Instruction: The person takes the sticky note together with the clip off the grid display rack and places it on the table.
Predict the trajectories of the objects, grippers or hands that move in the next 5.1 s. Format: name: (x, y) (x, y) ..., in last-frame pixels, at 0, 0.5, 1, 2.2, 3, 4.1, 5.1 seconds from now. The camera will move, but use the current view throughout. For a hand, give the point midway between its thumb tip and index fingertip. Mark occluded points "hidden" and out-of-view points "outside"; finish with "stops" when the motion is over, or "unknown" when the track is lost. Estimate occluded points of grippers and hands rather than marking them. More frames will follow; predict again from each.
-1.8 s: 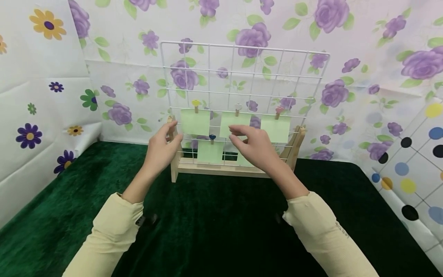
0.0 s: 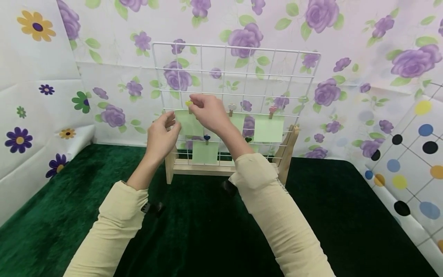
light green sticky note: (190, 123) (190, 123) (190, 123) (191, 126) (195, 145) (173, 174) (149, 192)
yellow heart clip: (189, 105) (188, 106) (188, 106) (188, 104) (197, 113) (241, 155) (288, 190)
left hand: (175, 117) (175, 117) (174, 118) (176, 124) (181, 141) (161, 169) (139, 185)
right hand: (188, 101) (186, 103) (185, 104) (186, 102) (194, 112) (236, 154) (282, 186)

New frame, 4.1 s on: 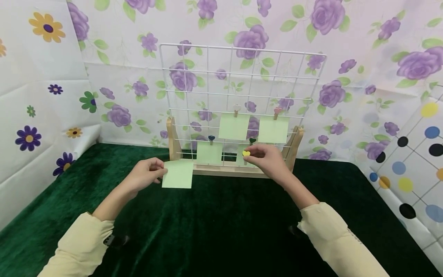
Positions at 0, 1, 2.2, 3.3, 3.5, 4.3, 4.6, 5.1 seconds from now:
light green sticky note: (178, 174) (155, 191) (152, 195) stops
yellow heart clip: (246, 155) (293, 191) (307, 193) stops
left hand: (166, 168) (144, 184) (139, 187) (138, 182) (138, 181) (160, 164) (171, 163) (189, 153)
right hand: (241, 154) (286, 187) (301, 189) (301, 188) (301, 188) (295, 173) (287, 165) (274, 152)

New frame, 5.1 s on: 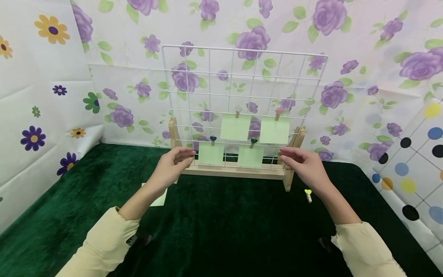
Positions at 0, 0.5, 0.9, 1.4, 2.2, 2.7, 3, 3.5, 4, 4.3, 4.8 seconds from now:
left hand: (191, 153) (204, 143) (210, 134) (216, 122) (222, 121) stops
right hand: (276, 152) (265, 139) (262, 123) (245, 113) (238, 107) (236, 105) (234, 107) stops

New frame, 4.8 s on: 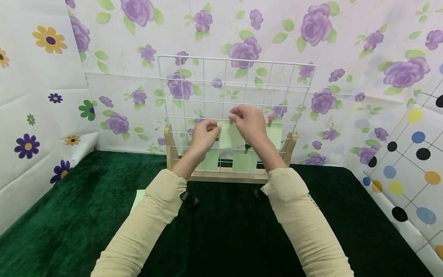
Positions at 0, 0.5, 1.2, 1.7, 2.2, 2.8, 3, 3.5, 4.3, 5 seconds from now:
light green sticky note: (231, 135) (232, 136) (228, 140) (209, 150) (206, 168) (194, 196) (192, 196) (182, 192) (177, 198) (177, 198)
white heart clip: (230, 116) (228, 117) (233, 113) (239, 135) (246, 151) (266, 177) (276, 180) (298, 184) (311, 195) (308, 197)
left hand: (218, 127) (218, 129) (213, 131) (198, 139) (195, 154) (187, 180) (183, 182) (174, 179) (169, 186) (169, 189)
right hand: (227, 115) (226, 114) (230, 110) (234, 132) (241, 150) (262, 174) (271, 177) (293, 180) (304, 192) (302, 194)

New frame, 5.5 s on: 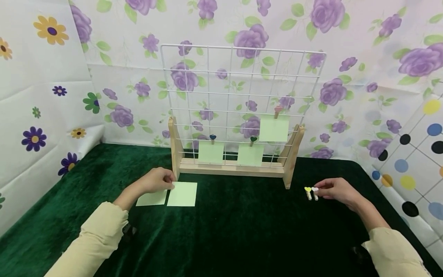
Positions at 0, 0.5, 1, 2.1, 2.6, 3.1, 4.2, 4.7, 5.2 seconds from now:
left hand: (174, 184) (172, 181) (179, 180) (225, 161) (244, 131) (254, 121) (259, 123) stops
right hand: (309, 188) (310, 186) (311, 182) (299, 145) (285, 118) (280, 110) (271, 108) stops

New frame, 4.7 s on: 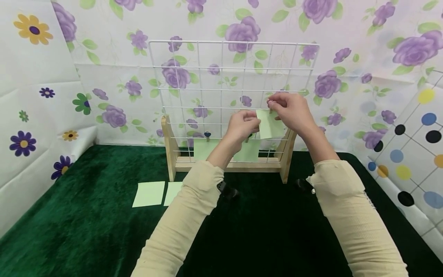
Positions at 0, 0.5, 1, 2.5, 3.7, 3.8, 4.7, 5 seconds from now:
light green sticky note: (271, 124) (270, 124) (269, 125) (253, 139) (214, 179) (212, 179) (207, 189) (209, 191)
pink heart clip: (270, 105) (269, 105) (270, 106) (276, 118) (294, 161) (296, 163) (321, 179) (322, 184)
left hand: (256, 118) (255, 118) (254, 118) (239, 128) (204, 166) (201, 167) (193, 178) (196, 180)
right hand: (265, 104) (265, 104) (265, 103) (271, 115) (287, 159) (290, 162) (313, 175) (315, 181)

